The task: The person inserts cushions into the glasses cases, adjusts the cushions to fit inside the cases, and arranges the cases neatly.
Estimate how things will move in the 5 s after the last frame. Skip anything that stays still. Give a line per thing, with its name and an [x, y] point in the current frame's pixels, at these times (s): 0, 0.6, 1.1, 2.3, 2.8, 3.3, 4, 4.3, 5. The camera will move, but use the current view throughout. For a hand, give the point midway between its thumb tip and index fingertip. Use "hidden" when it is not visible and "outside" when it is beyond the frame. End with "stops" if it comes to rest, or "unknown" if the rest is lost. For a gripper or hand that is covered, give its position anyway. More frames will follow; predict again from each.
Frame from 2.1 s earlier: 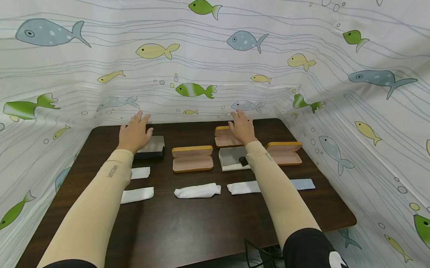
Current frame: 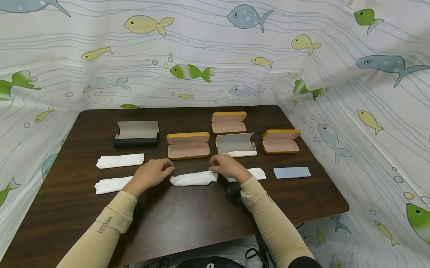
white folded cloth cushion: [193, 179] [194, 178] [194, 178] [193, 172] [192, 167] [188, 158] [185, 150] stops
left hand: [169, 169] [173, 177] [171, 181] [171, 174] [169, 168] [165, 158] [163, 148] stops
right hand: [206, 168] [206, 175] [207, 176] [205, 169] [203, 164] [200, 154] [197, 146] stops

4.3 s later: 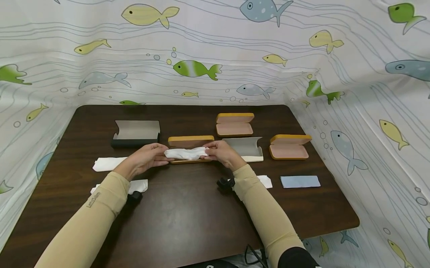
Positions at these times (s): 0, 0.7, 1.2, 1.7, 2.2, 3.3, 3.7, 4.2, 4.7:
left hand: [163, 150] [162, 150] [167, 154] [168, 156] [168, 156] [161, 137] [167, 140] [168, 145] [168, 149]
right hand: [199, 150] [202, 150] [205, 149] [208, 143] [201, 150] [211, 133] [204, 134] [205, 139] [205, 144]

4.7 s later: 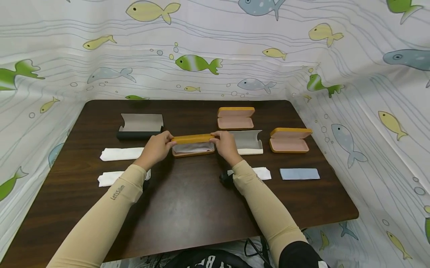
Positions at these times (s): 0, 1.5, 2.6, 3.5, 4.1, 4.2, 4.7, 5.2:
left hand: [170, 141] [172, 150] [171, 150] [173, 146] [198, 158] [202, 160] [220, 166] [230, 170]
right hand: [206, 136] [207, 145] [206, 144] [213, 143] [230, 150] [234, 153] [247, 160] [258, 166]

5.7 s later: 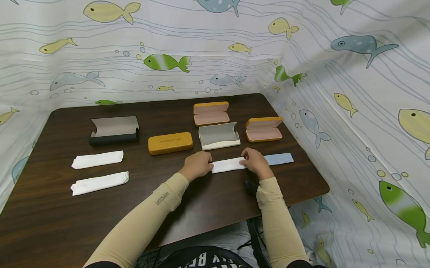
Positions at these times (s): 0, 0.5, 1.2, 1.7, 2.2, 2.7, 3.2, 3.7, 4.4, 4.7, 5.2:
white folded cloth cushion: [229, 165] [229, 164] [227, 164] [224, 162] [221, 160] [219, 161] [215, 157] [212, 147] [211, 135] stops
left hand: [208, 165] [207, 167] [207, 168] [206, 164] [204, 161] [202, 159] [199, 156] [196, 148] [194, 138] stops
right hand: [238, 160] [239, 161] [239, 161] [238, 158] [235, 156] [232, 155] [230, 152] [227, 143] [224, 134] stops

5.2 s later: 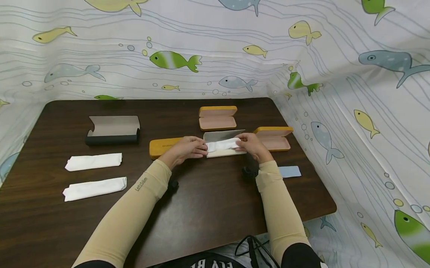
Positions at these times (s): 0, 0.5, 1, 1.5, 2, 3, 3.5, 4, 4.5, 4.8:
left hand: [200, 143] [201, 144] [203, 147] [206, 149] [206, 149] [211, 152] [208, 144] [204, 134] [206, 137] [207, 138]
right hand: [232, 141] [234, 141] [236, 141] [237, 139] [241, 135] [233, 141] [235, 134] stops

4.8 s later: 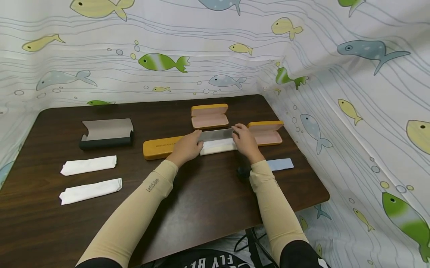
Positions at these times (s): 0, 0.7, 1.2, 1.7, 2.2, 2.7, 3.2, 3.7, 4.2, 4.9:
left hand: [198, 136] [200, 142] [201, 157] [202, 156] [202, 155] [203, 154] [202, 153] [206, 154] [223, 161] [247, 167]
right hand: [229, 130] [232, 135] [231, 147] [230, 148] [229, 148] [228, 148] [226, 147] [229, 145] [253, 147] [282, 154]

